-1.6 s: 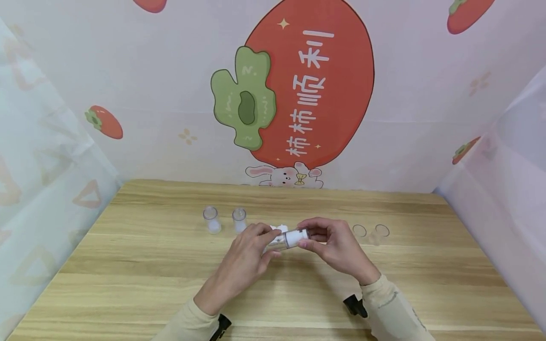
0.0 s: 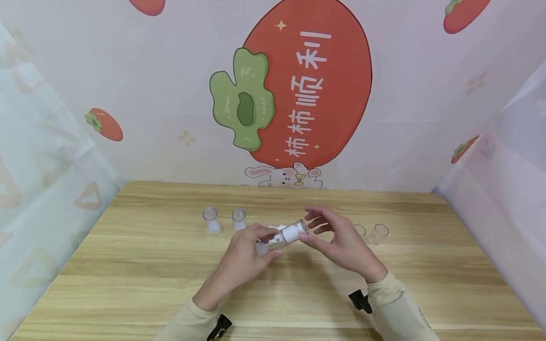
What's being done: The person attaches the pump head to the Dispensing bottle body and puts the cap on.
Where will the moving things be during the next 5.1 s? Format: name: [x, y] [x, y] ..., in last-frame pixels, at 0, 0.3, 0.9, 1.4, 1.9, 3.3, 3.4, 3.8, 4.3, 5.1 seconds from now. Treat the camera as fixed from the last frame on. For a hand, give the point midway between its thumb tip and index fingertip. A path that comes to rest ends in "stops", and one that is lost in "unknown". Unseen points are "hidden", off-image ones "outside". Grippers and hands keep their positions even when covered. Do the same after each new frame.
clear bottle with white pump and clear cap: [282, 238] [278, 231] [277, 227] [280, 217] [293, 201] [305, 203] [305, 203] [306, 201] [308, 202] [310, 203]
left hand: [275, 245] [274, 238] [273, 235] [278, 223] [291, 207] [302, 207] stops
right hand: [298, 225] [300, 233] [293, 252] [295, 261] [301, 265] [313, 268] stops

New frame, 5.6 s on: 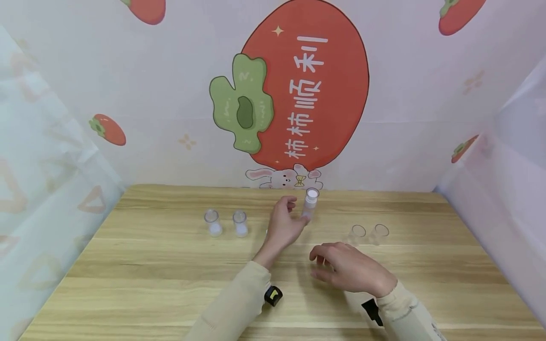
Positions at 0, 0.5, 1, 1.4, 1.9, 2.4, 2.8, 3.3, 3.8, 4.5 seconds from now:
left hand: [299, 208] [293, 207] [276, 210] [261, 211] [244, 205] [227, 201] [210, 200] [208, 207] [212, 217] [213, 221]
right hand: [308, 270] [305, 267] [300, 259] stops

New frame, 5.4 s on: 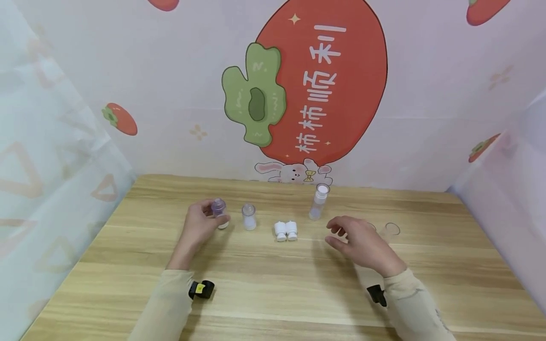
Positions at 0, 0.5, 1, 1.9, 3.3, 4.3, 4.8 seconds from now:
clear dispensing bottle body: [220, 213] [220, 212] [218, 207] [218, 203] [217, 200] [224, 199] [233, 203]
white pump head: [292, 230] [292, 230] [292, 230] [291, 229] [294, 225] [311, 226] [313, 228]
left hand: [220, 211] [218, 209] [218, 206] [223, 202] [223, 200] [228, 199] [238, 202]
right hand: [324, 236] [308, 233] [297, 231] [288, 232] [290, 231] [306, 231] [308, 234]

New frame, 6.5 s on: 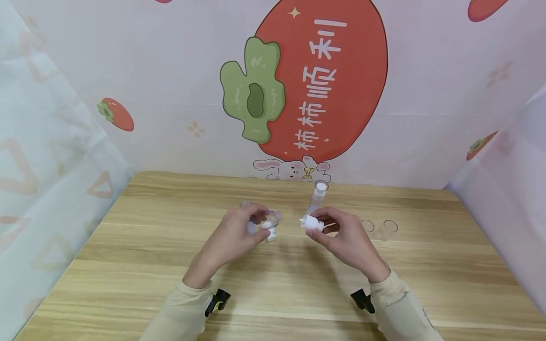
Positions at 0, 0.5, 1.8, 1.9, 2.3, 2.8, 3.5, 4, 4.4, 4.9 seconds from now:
clear dispensing bottle body: [264, 223] [268, 226] [273, 234] [273, 235] [275, 236] [274, 236] [274, 231] stops
white pump head: [312, 224] [312, 222] [302, 230] [302, 231] [300, 232] [301, 233] [299, 229] stops
left hand: [266, 226] [269, 230] [277, 237] [278, 238] [279, 240] [280, 239] [279, 235] stops
right hand: [306, 228] [306, 226] [296, 235] [296, 236] [294, 237] [293, 237] [294, 232] stops

